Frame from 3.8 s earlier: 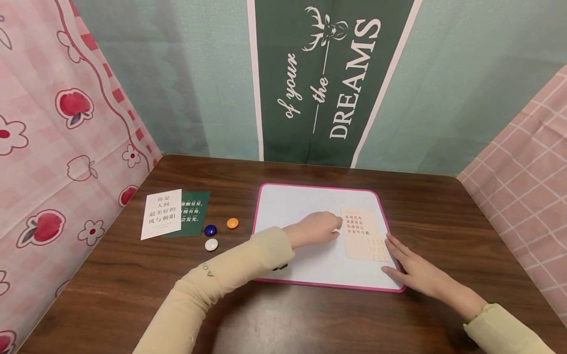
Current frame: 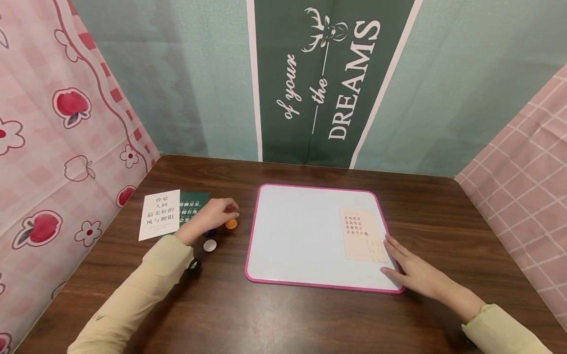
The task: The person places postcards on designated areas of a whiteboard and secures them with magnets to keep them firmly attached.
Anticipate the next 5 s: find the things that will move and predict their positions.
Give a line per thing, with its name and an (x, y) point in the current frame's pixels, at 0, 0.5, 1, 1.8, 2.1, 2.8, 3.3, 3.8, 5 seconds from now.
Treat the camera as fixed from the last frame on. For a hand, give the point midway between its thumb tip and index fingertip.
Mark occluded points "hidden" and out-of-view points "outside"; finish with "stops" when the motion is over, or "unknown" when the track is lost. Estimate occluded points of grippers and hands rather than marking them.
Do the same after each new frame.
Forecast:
orange round magnet: (231, 224) (231, 224) (231, 223) (234, 225) (236, 225) (243, 220) (251, 215) (260, 211) (284, 206)
left hand: (242, 213) (237, 216) (235, 220) (238, 224) (240, 224) (246, 218) (255, 213) (264, 210) (287, 204)

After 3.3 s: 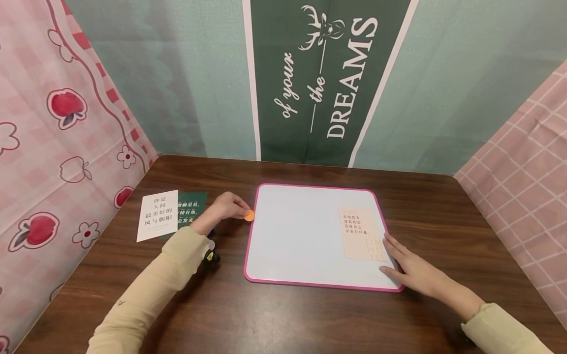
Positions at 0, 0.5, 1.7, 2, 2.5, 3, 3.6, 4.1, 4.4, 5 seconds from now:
orange round magnet: (249, 215) (259, 211) (282, 206) (286, 204) (291, 201) (298, 200) (306, 201) (315, 201) (318, 201) (324, 200)
left hand: (253, 213) (262, 209) (286, 203) (290, 202) (295, 199) (301, 199) (310, 198) (319, 198) (323, 198) (330, 198)

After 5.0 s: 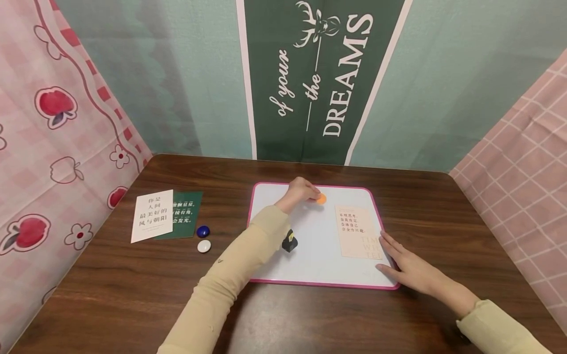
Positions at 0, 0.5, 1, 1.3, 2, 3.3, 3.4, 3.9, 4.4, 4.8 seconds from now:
orange round magnet: (321, 199) (329, 198) (338, 196) (345, 196) (349, 197) (351, 206) stops
left hand: (326, 196) (334, 195) (343, 193) (350, 193) (354, 195) (352, 202) (351, 202) (349, 202) (342, 205) (336, 209)

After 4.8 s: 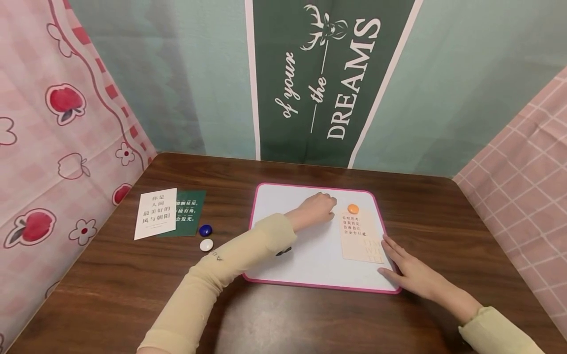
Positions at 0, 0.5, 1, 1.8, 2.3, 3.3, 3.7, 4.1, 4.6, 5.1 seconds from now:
left hand: (339, 211) (328, 216) (314, 216) (288, 208) (269, 201) (232, 187) (209, 183) (192, 181) (170, 183) (152, 188)

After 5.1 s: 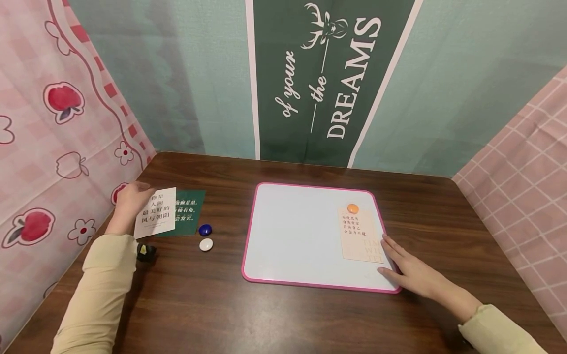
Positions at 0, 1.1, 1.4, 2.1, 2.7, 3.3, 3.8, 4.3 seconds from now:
white postcard with dark characters: (157, 212) (158, 212) (157, 212) (157, 212) (158, 209) (162, 203) (168, 199) (180, 194)
left hand: (151, 188) (150, 209) (151, 211) (153, 211) (142, 206) (146, 202) (153, 197) (166, 190)

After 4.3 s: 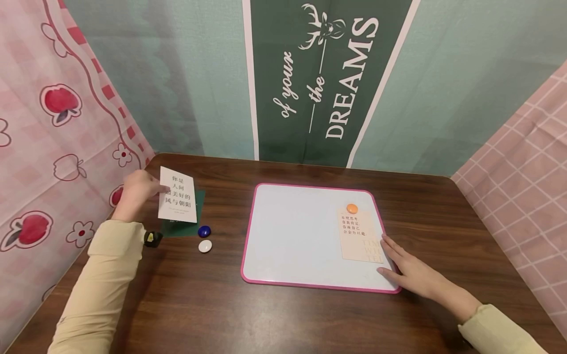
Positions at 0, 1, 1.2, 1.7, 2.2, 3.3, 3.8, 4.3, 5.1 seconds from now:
white postcard with dark characters: (177, 196) (210, 191) (216, 191) (228, 195) (242, 199) (270, 206) (282, 211) (294, 217) (310, 223)
left hand: (165, 192) (199, 186) (205, 186) (219, 189) (234, 192) (264, 199) (275, 203) (287, 209) (303, 218)

